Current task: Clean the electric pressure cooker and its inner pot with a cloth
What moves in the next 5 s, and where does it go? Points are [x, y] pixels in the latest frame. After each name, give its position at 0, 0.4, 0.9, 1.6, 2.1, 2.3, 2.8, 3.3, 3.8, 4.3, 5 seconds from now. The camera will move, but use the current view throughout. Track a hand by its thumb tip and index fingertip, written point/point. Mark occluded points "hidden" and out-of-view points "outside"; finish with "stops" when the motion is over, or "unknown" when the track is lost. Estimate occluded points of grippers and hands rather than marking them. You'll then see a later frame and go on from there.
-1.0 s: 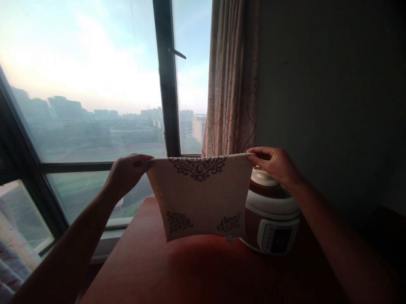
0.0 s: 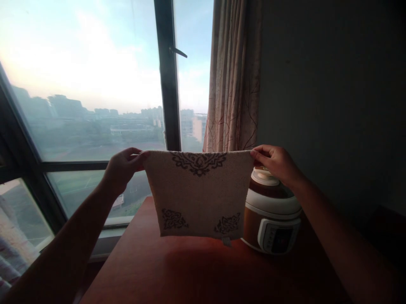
beige patterned cloth: [199, 195] [204, 212] [213, 229] [206, 229] [193, 222] [198, 218] [210, 204] [211, 238] [200, 238] [201, 254] [202, 256]
left hand: [153, 153]/[146, 157] [171, 158]/[167, 164] [215, 173]/[212, 173] [202, 173]/[203, 171] [192, 170]/[191, 165] [183, 167]/[182, 165] [185, 165]/[186, 163] [183, 177]/[182, 177] [183, 201]/[182, 201] unknown
right hand: [249, 152]/[249, 155] [241, 156]/[245, 162] [211, 171]/[215, 174] [224, 174]/[220, 171] [215, 200]/[214, 195] [223, 176]/[222, 177] [229, 161]/[231, 148] [230, 170]/[229, 162] [213, 194]/[211, 192] [229, 285]/[220, 284] [207, 244]/[205, 228]

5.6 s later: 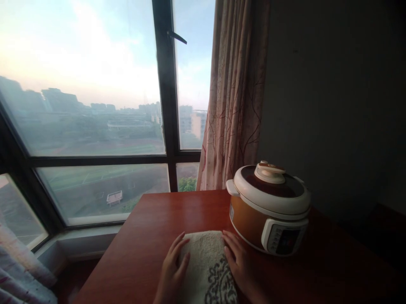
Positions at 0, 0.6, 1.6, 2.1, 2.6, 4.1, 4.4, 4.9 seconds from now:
left hand: [187, 252]/[190, 241] [177, 251]/[179, 257] stops
right hand: [226, 248]/[219, 238] [236, 245]/[230, 249] [235, 245]/[229, 249] [235, 245]/[229, 248] [235, 245]/[229, 248] [235, 245]/[229, 248] [235, 244]/[229, 248] [232, 236]/[229, 241]

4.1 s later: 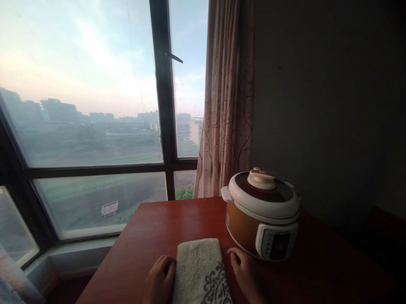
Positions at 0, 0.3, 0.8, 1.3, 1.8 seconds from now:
right hand: [232, 253]/[226, 256] [231, 252]/[226, 256] [228, 243]/[226, 249] [232, 253]/[226, 257] [232, 253]/[226, 257]

